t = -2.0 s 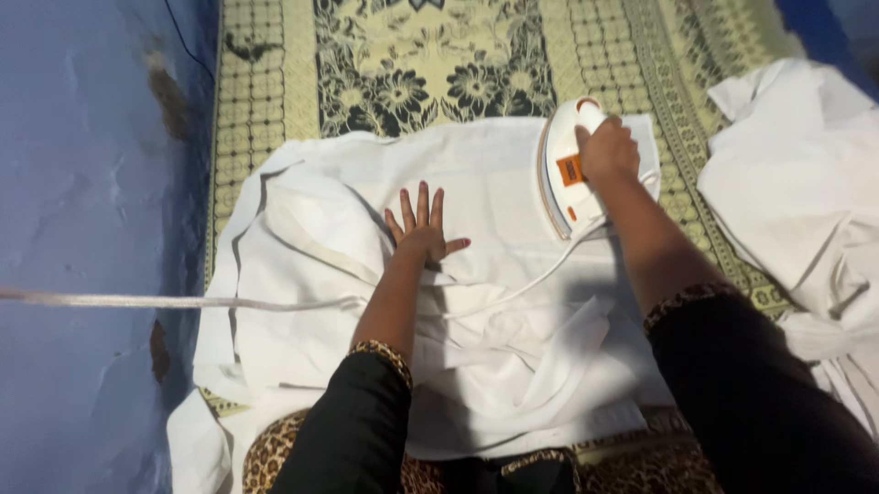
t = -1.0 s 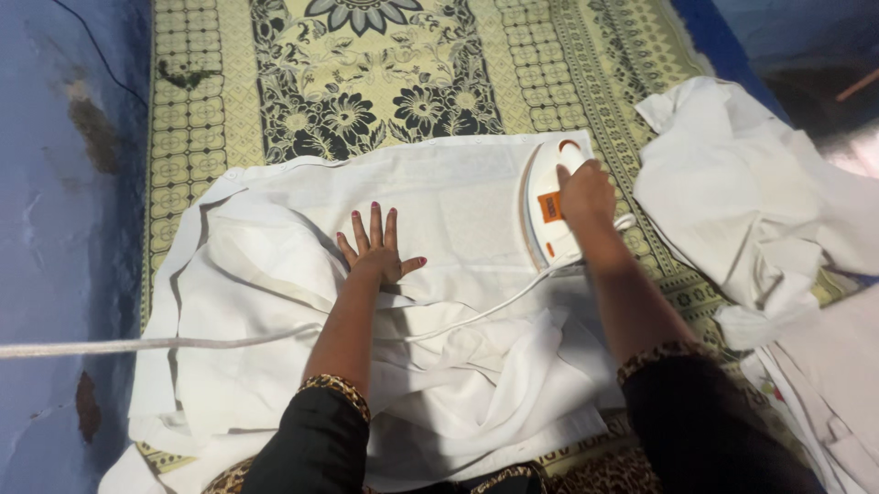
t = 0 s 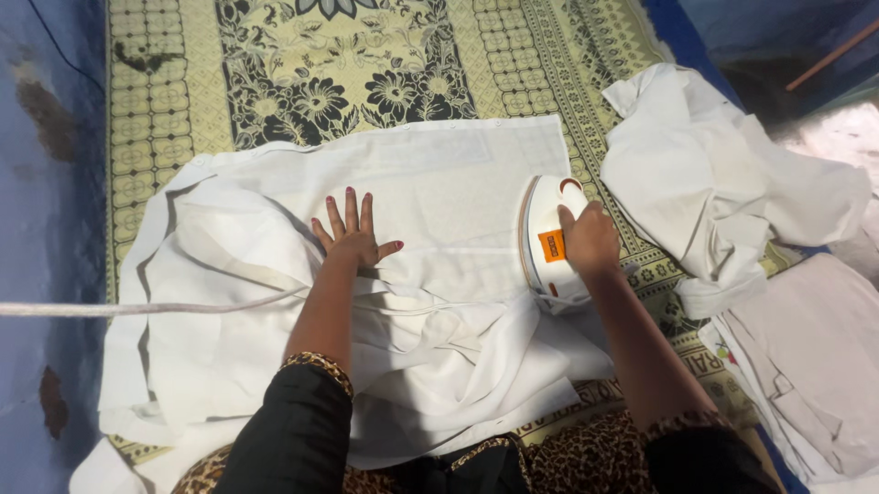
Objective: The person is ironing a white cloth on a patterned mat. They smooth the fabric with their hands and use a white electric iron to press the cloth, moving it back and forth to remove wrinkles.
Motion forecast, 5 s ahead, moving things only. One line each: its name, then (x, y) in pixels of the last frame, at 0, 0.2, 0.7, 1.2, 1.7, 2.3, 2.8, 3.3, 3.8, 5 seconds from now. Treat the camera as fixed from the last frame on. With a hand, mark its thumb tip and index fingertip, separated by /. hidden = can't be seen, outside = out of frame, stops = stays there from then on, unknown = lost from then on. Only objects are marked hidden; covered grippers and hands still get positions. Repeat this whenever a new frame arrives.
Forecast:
white and orange electric iron: (554, 242) (556, 219) (565, 150) (562, 179) (563, 231) (544, 153) (536, 201) (519, 207) (488, 172) (440, 170)
right hand: (561, 210)/(588, 218) (561, 185)/(589, 190) (570, 113)/(597, 118) (570, 146)/(596, 150) (569, 201)/(595, 207) (546, 117)/(573, 123) (538, 170)/(567, 171) (516, 176)/(543, 178) (485, 136)/(514, 136) (430, 135)/(457, 131)

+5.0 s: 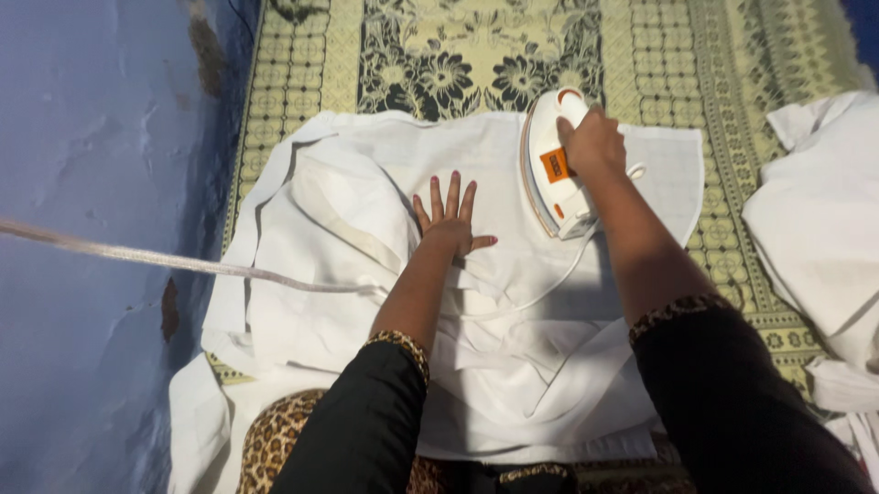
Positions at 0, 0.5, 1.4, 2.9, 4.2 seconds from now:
white and orange electric iron: (558, 163) (546, 222) (558, 212) (550, 205) (513, 158)
left hand: (499, 243)/(472, 182) (494, 240)/(469, 180) (411, 216)/(429, 207) (448, 136)/(447, 116) (419, 131)/(413, 109)
right hand: (558, 122)/(588, 122) (549, 189)/(579, 193) (559, 177)/(593, 177) (549, 171)/(582, 172) (506, 120)/(536, 116)

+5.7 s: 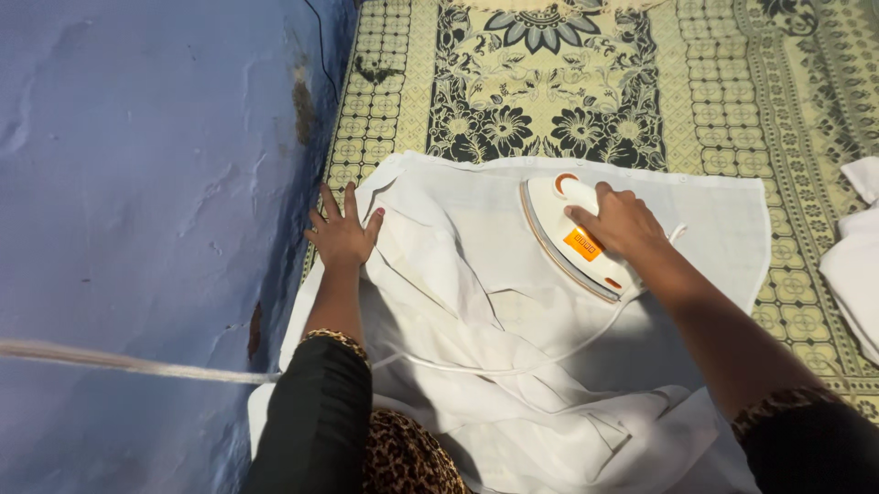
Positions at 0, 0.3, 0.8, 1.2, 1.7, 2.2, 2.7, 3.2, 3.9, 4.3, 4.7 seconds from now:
white and orange electric iron: (581, 235) (553, 219) (528, 200) (527, 205) (531, 206) (581, 249) (516, 207) (508, 199) (597, 251) (549, 233) (504, 213)
white collared shirt: (522, 322) (507, 315) (507, 315) (507, 315) (507, 315) (507, 315) (507, 315) (507, 315) (507, 315) (507, 315) (502, 321)
right hand: (566, 210)/(602, 205) (538, 193)/(572, 184) (513, 174)/(545, 168) (510, 180)/(544, 170) (517, 183)/(552, 174) (567, 234)/(599, 221) (498, 192)/(527, 171) (491, 182)/(519, 163) (585, 249)/(612, 228) (534, 229)/(562, 208) (486, 195)/(519, 174)

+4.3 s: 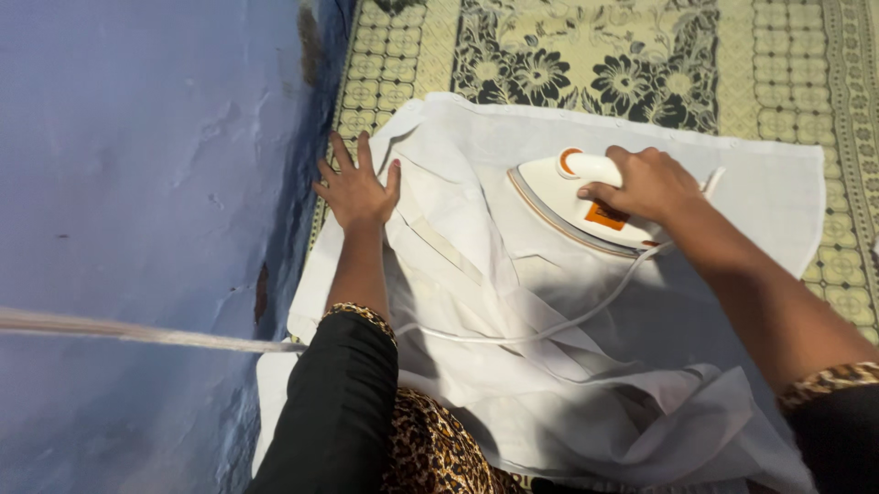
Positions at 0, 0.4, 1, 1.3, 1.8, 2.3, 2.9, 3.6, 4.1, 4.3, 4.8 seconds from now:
white and orange electric iron: (593, 199) (544, 175) (536, 168) (527, 156) (537, 159) (534, 159) (536, 173) (529, 158) (521, 149) (522, 152) (520, 157)
white collared shirt: (552, 285) (540, 293) (541, 295) (543, 291) (571, 284) (578, 283) (565, 285) (567, 275) (559, 281) stops
left hand: (395, 163)/(360, 133) (414, 131)/(394, 123) (453, 105)/(446, 92) (454, 102)/(445, 92) (410, 151)/(403, 171) (378, 173)/(387, 151) (358, 141)/(357, 141) (368, 134)/(353, 136) (372, 134)/(351, 125) stops
right hand: (578, 193)/(609, 171) (527, 154)/(564, 131) (519, 141)/(558, 130) (508, 127)/(547, 117) (518, 132)/(551, 117) (514, 136)/(546, 126) (510, 174)/(538, 141) (503, 158)/(528, 124) (497, 127)/(539, 104) (499, 134)/(538, 113) (496, 141)/(535, 122)

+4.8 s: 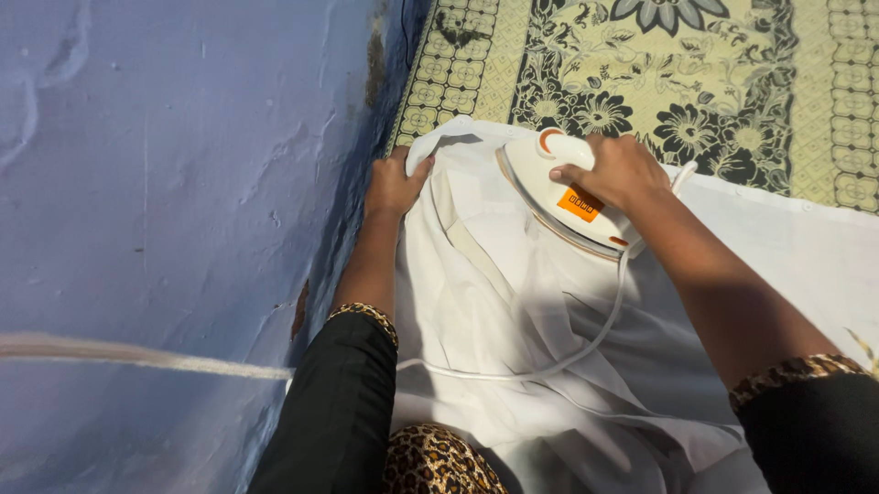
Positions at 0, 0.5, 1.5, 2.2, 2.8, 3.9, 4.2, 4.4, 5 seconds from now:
white and orange electric iron: (573, 192) (548, 172) (532, 174) (534, 179) (550, 200) (545, 180) (550, 189) (549, 187) (554, 193)
white collared shirt: (604, 321) (605, 321) (603, 320) (608, 324) (617, 338) (607, 325) stops
left hand: (431, 159)/(412, 150) (435, 158)/(418, 150) (433, 158)/(418, 152) (436, 178)/(441, 157) (443, 241)/(451, 233) (436, 221)/(421, 208) (428, 206)/(433, 191) (431, 204)/(430, 198) (427, 224)/(423, 217)
right hand: (550, 175)/(591, 159) (523, 162)/(555, 142) (505, 165)/(536, 142) (510, 175)/(533, 152) (530, 206)/(551, 177) (522, 173)/(549, 150) (527, 191)/(551, 164) (526, 191)/(551, 162) (533, 195)/(556, 168)

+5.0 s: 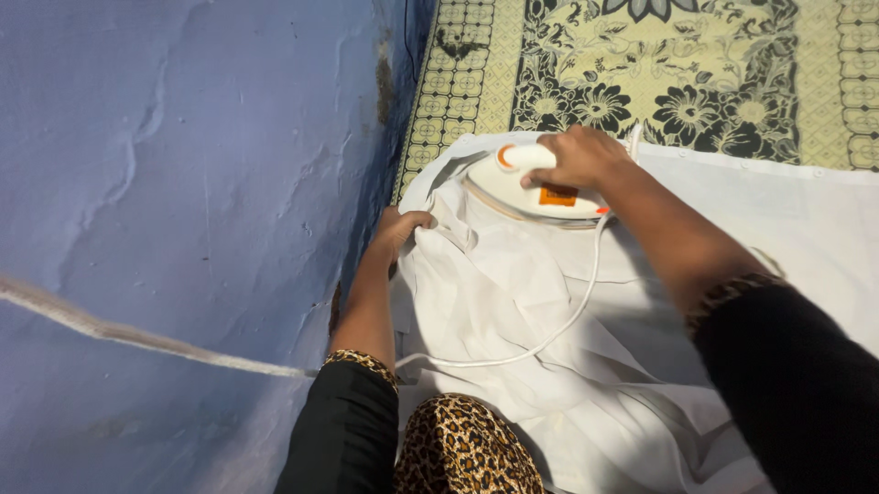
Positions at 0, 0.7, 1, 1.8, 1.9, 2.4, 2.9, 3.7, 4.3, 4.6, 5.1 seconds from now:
white and orange electric iron: (544, 184) (535, 178) (558, 191) (712, 236) (696, 231) (682, 217) (687, 214) (749, 252) (725, 242) (785, 319) (691, 338)
white collared shirt: (607, 310) (605, 305) (604, 305) (624, 318) (621, 316) (628, 304) (632, 316) (631, 318) (623, 312) (620, 314) (637, 317)
left hand: (427, 225)/(424, 219) (426, 220)/(424, 215) (425, 218)/(421, 213) (463, 190)/(445, 157) (544, 225)/(551, 208) (608, 302)/(608, 293) (621, 345)/(626, 340) (637, 377)/(635, 377) (623, 371)/(621, 371) (643, 384)/(623, 374) (636, 412)/(617, 392)
right hand: (522, 188)/(544, 160) (514, 184)/(533, 154) (539, 196)/(558, 163) (690, 229)/(723, 210) (674, 225)/(705, 203) (658, 213)/(686, 189) (664, 203)/(696, 185) (724, 236)/(768, 220) (703, 226)/(745, 214) (760, 306)/(804, 294) (682, 342)/(699, 303)

